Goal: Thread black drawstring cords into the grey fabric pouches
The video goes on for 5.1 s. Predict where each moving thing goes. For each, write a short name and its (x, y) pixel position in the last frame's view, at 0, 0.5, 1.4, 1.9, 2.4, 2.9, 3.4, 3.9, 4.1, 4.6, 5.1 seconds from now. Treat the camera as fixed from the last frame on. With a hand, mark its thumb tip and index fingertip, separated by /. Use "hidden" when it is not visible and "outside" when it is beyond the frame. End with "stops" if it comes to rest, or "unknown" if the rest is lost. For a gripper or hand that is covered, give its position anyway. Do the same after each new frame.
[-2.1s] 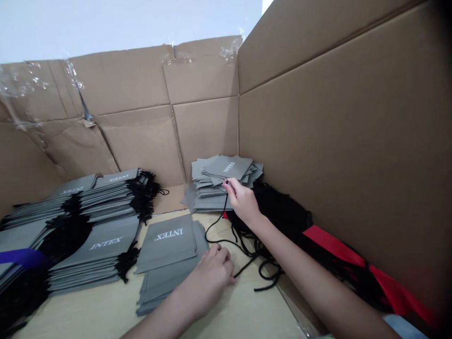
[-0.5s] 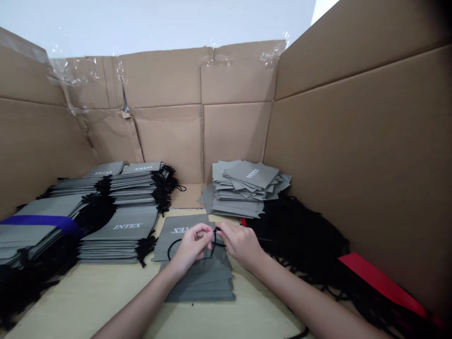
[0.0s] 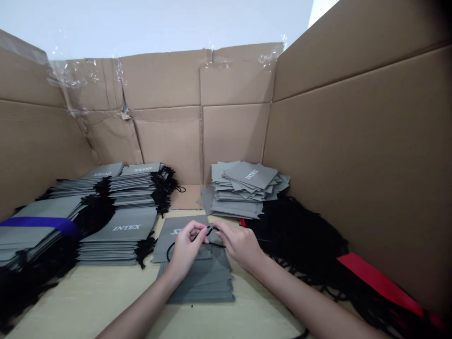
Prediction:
black drawstring cord: (210, 243) (211, 242) (213, 244) (206, 244) (209, 248) (210, 248) (208, 239) (211, 232) stops
long metal threading needle: (242, 235) (242, 237) (246, 236) (241, 246) stops
left hand: (209, 228)/(208, 233) (212, 232)/(212, 233) (208, 240)/(206, 249) (206, 257)/(205, 243) (201, 250)/(205, 255) (202, 248)/(204, 257) (205, 244)/(198, 259) (198, 249)/(205, 251) (196, 252)/(202, 255) (197, 253)/(199, 262) (196, 252)/(200, 258)
right hand: (218, 233)/(214, 227) (217, 234)/(212, 229) (220, 232)/(216, 228) (217, 254)/(220, 254) (217, 255)/(219, 254) (215, 253)/(218, 253) (216, 249)/(219, 248) stops

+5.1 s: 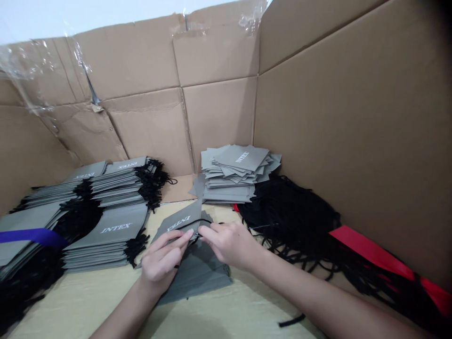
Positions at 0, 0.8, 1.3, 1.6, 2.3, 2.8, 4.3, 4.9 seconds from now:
grey fabric pouch: (177, 227) (177, 233) (168, 233) (162, 235) (163, 232) (164, 232) (168, 232) (174, 231)
black drawstring cord: (198, 222) (198, 231) (212, 235) (210, 235) (211, 233) (209, 235) (203, 241) (203, 241)
long metal threading needle: (233, 231) (236, 236) (226, 217) (225, 217) (226, 214) (226, 214) (230, 226) (231, 227)
left hand: (184, 245)/(189, 251) (188, 248)/(195, 251) (174, 228)/(172, 243) (172, 227)/(171, 244) (175, 228)/(177, 228) (176, 233)/(179, 242) (176, 232)/(177, 238) (177, 235)/(182, 232)
right hand: (207, 236)/(206, 237) (201, 243)/(207, 244) (224, 219)/(230, 222) (226, 218)/(224, 222) (229, 215)/(225, 220) (229, 215)/(220, 217) (209, 229)/(209, 231) (211, 230)/(212, 234)

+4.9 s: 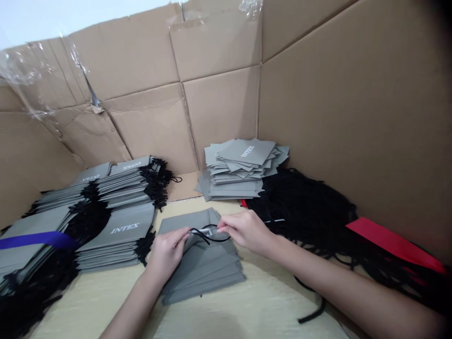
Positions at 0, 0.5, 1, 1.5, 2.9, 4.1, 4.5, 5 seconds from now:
grey fabric pouch: (184, 230) (181, 230) (179, 227) (179, 230) (189, 223) (208, 210) (207, 210) (199, 220)
black drawstring cord: (214, 239) (215, 239) (216, 237) (213, 243) (235, 233) (242, 218) (238, 220) (239, 226)
long metal threading needle: (242, 224) (243, 227) (240, 224) (240, 228) (241, 212) (210, 207) (210, 208) (204, 217)
left hand: (187, 234)/(192, 231) (186, 238)/(197, 234) (188, 235)/(191, 241) (182, 248)/(192, 249) (194, 233)/(198, 236) (165, 221)/(171, 223) (169, 227)/(170, 228) (156, 221)/(159, 224)
right hand: (221, 227)/(222, 232) (223, 230)/(224, 238) (225, 225)/(223, 231) (224, 231)/(217, 237) (241, 209)/(237, 216) (242, 194)/(248, 207) (237, 196)/(241, 206) (231, 217)/(241, 225)

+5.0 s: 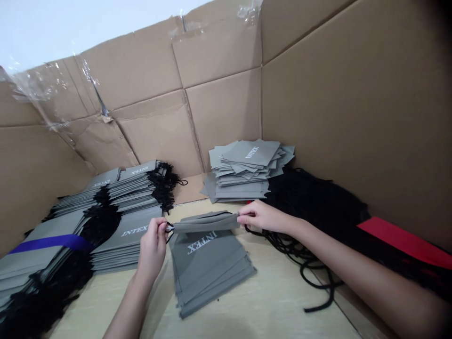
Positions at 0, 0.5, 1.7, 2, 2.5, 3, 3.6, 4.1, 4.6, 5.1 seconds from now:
grey fabric pouch: (206, 222) (205, 230) (201, 227) (204, 228) (208, 213) (206, 230) (207, 244) (210, 245) (211, 249) (213, 250)
black drawstring cord: (246, 228) (230, 217) (240, 232) (245, 234) (249, 224) (245, 231) (247, 240) (249, 235) stops
long metal threading needle: (210, 219) (209, 223) (205, 218) (204, 217) (214, 191) (212, 204) (210, 219) (210, 218) (210, 222) (213, 222)
left hand: (164, 224)/(167, 227) (164, 219)/(166, 227) (164, 218)/(161, 223) (155, 224)/(157, 227) (145, 216)/(166, 218) (159, 226)/(155, 222) (166, 223)/(158, 212) (169, 225)/(171, 214) (171, 230)/(173, 220) (172, 235)/(175, 228)
right hand: (237, 219)/(248, 227) (233, 219)/(249, 232) (228, 215)/(241, 227) (229, 211)/(242, 223) (237, 198)/(246, 210) (231, 207)/(243, 218) (230, 215)/(243, 226) (229, 214)/(245, 225) (230, 217)/(247, 226) (231, 215)/(250, 219)

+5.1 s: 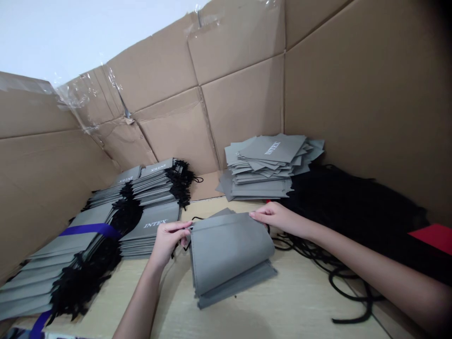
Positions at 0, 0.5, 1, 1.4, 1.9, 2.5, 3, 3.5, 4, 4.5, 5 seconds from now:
grey fabric pouch: (230, 249) (230, 248) (231, 240) (230, 245) (224, 255) (185, 251) (194, 254) (211, 259) (183, 246) (190, 245) (187, 244)
black drawstring cord: (273, 237) (275, 238) (183, 227) (186, 229) (267, 234) (238, 235) (221, 221) (242, 212) (240, 235) (236, 229) (222, 211)
long metal threading needle: (230, 220) (231, 220) (233, 213) (203, 221) (259, 217) (273, 200) (267, 189) (298, 209) hidden hidden hidden
left hand: (190, 230)/(192, 224) (185, 231)/(189, 227) (169, 213)/(172, 214) (154, 214)/(148, 210) (210, 226)/(201, 237) (172, 226)/(165, 236) (167, 222)/(163, 236) (186, 224)/(175, 238) (150, 207)/(153, 222) (161, 208)/(166, 222) (165, 213)/(168, 225)
right hand: (249, 214)/(270, 220) (250, 213)/(271, 219) (253, 209)/(269, 221) (252, 216)/(271, 217) (258, 216)/(260, 224) (276, 197)/(278, 209) (274, 185)/(262, 184) (240, 248)/(228, 253) (237, 242)/(231, 232) (235, 230)/(233, 235) (251, 219)/(258, 228)

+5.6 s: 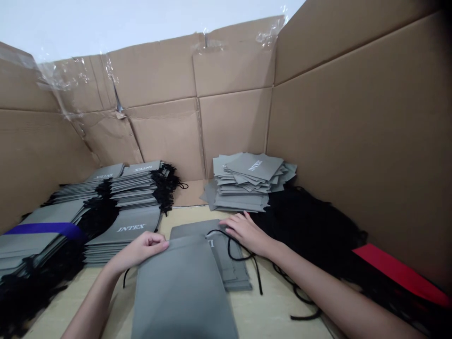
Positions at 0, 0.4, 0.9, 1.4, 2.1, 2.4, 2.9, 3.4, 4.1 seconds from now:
grey fabric pouch: (182, 292) (178, 287) (182, 284) (184, 289) (192, 294) (200, 296) (194, 303) (184, 307) (190, 302)
black drawstring cord: (232, 245) (230, 241) (228, 238) (229, 239) (230, 243) (236, 257) (236, 248) (237, 250) (233, 249)
long metal threading needle: (244, 224) (246, 216) (257, 207) (253, 208) (245, 222) (246, 224) (241, 226) (240, 230) (251, 223)
left hand: (170, 243)/(156, 254) (163, 240)/(145, 249) (162, 238)/(146, 248) (166, 241)/(149, 251) (172, 245)/(156, 258) (178, 248)/(164, 262) (178, 250)/(163, 263) (172, 254)/(160, 264) (206, 246)/(202, 245)
right hand: (227, 229)/(220, 227) (235, 219)/(221, 221) (241, 211)/(231, 211) (248, 210)/(238, 214) (230, 229)/(220, 216) (217, 235)/(218, 237) (230, 224)/(223, 231) (238, 233)/(236, 230) (238, 231)/(234, 237)

